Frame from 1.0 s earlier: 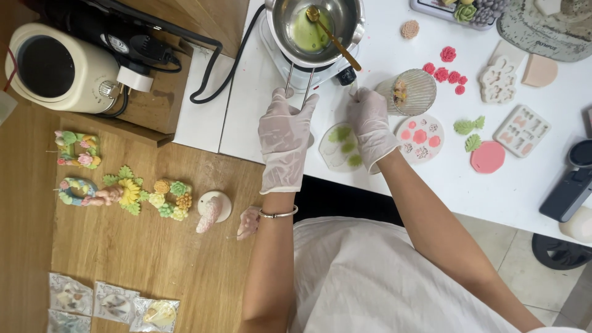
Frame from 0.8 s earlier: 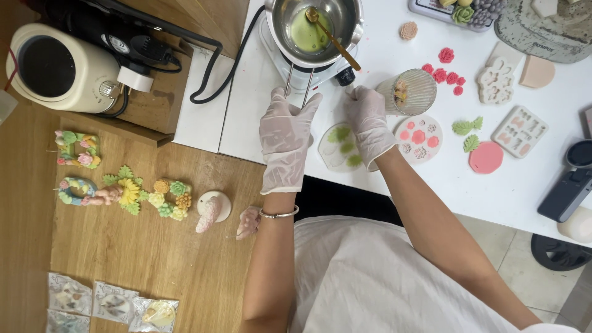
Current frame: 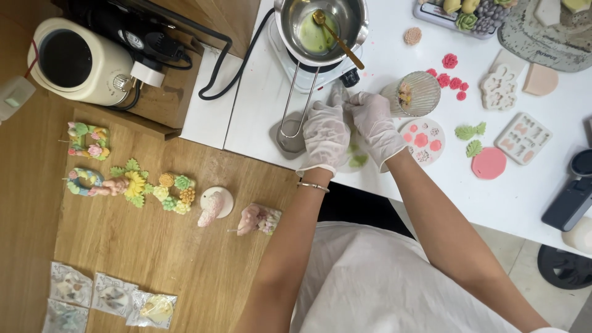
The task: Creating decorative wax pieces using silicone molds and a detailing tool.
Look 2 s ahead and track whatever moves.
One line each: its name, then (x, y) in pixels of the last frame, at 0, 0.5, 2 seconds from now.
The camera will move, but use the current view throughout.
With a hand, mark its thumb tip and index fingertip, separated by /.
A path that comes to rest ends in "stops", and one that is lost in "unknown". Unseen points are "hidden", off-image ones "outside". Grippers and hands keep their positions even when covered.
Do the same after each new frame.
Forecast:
detailing tool with yellow handle: hidden (371, 119) (382, 141)
left hand: (335, 120)/(329, 84) (366, 133)/(351, 89) (348, 158)/(318, 125)
right hand: (347, 104)/(348, 103) (366, 119)/(363, 112) (380, 148)/(388, 138)

